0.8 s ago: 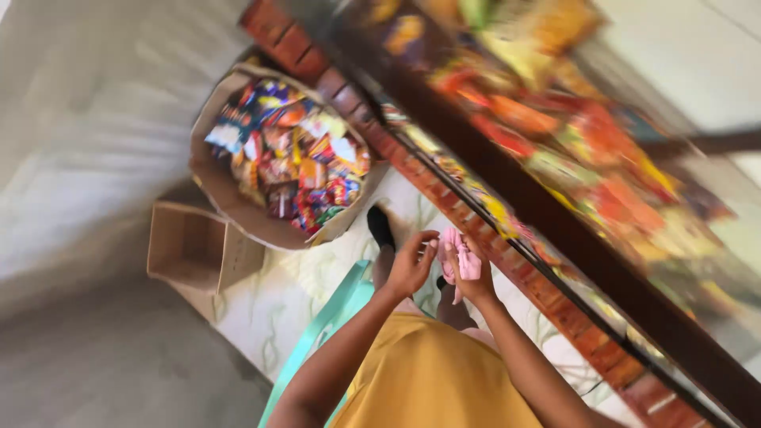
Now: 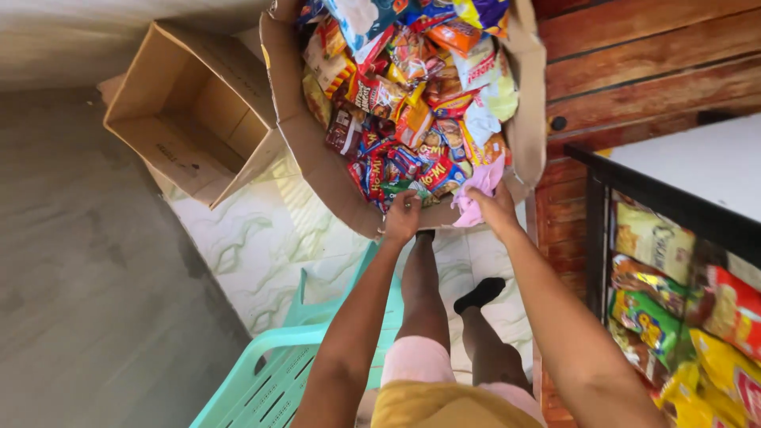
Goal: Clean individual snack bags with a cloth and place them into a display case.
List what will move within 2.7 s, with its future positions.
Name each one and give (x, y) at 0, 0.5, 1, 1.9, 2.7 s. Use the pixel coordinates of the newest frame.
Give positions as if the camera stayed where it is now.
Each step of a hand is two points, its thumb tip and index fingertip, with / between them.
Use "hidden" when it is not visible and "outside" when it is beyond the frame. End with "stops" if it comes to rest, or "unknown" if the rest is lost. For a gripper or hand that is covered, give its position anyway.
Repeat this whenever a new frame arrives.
pink cloth: (478, 193) (463, 137) (385, 87) (508, 261) hidden
red-orange snack bag with yellow edges: (378, 95) (378, 95) (369, 98) (463, 176) hidden
left hand: (418, 199)/(414, 192) (417, 149)/(413, 147) (366, 103)/(359, 108) (456, 201)/(447, 157) unknown
right hand: (468, 191)/(478, 178) (454, 141)/(465, 126) (384, 105)/(389, 74) (478, 290)/(518, 233) unknown

